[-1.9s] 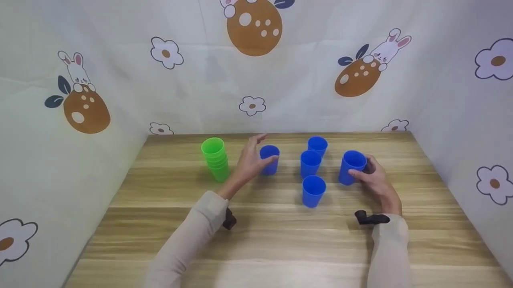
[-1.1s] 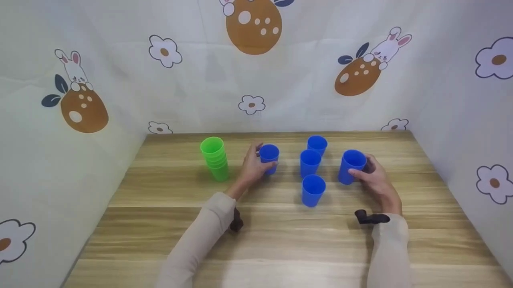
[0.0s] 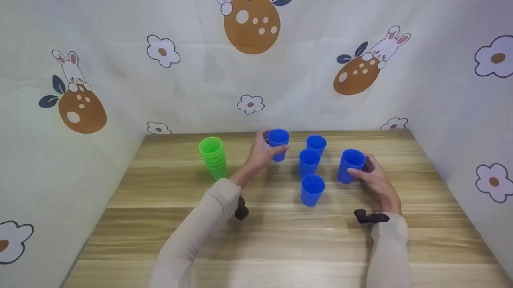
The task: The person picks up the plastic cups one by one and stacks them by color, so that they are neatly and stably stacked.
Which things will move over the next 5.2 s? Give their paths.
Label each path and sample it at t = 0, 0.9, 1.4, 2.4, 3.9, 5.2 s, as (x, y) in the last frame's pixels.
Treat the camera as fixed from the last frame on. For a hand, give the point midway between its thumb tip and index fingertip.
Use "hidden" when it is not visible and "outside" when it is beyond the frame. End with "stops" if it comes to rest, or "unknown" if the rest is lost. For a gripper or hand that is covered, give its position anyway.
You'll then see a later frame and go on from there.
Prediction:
blue plastic cup: (278, 144) (315, 131) (337, 129) (356, 146) (353, 161) (353, 161)
left hand: (275, 140) (313, 127) (335, 123) (354, 141) (312, 164) (310, 189)

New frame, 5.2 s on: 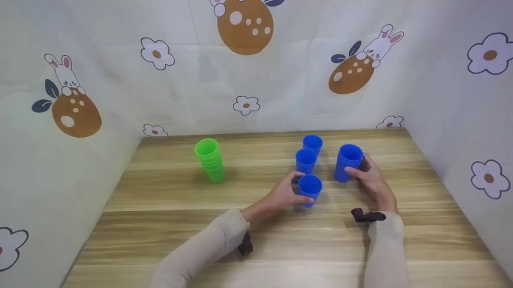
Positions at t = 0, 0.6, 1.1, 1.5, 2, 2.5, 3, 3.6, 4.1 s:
blue plastic cup: (309, 190) (317, 175) (329, 157) (339, 143) (349, 135) (353, 139) (351, 156) stops
left hand: (307, 188) (315, 174) (327, 154) (338, 139) (347, 130) (350, 135) (346, 141) (325, 149) (309, 152)

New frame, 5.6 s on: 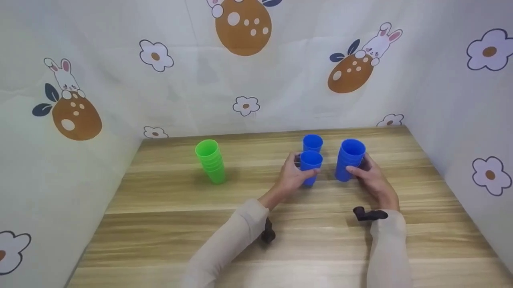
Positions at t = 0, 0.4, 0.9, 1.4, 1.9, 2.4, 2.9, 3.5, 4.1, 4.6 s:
blue plastic cup: (310, 167) (314, 158) (327, 140) (336, 130) (352, 131) (353, 133) (353, 151) stops
left hand: (309, 163) (312, 155) (325, 137) (333, 125) (349, 128) (351, 130) (337, 128) (313, 132) (309, 146) (308, 149)

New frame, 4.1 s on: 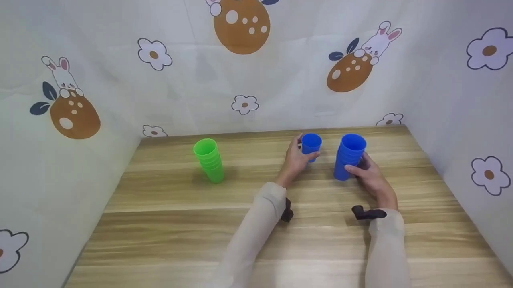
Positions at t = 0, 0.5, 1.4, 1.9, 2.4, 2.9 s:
blue plastic cup: (311, 147) (312, 147) (312, 132) (330, 124) (354, 124) (357, 137)
left hand: (308, 145) (307, 148) (311, 132) (328, 121) (350, 121) (352, 132)

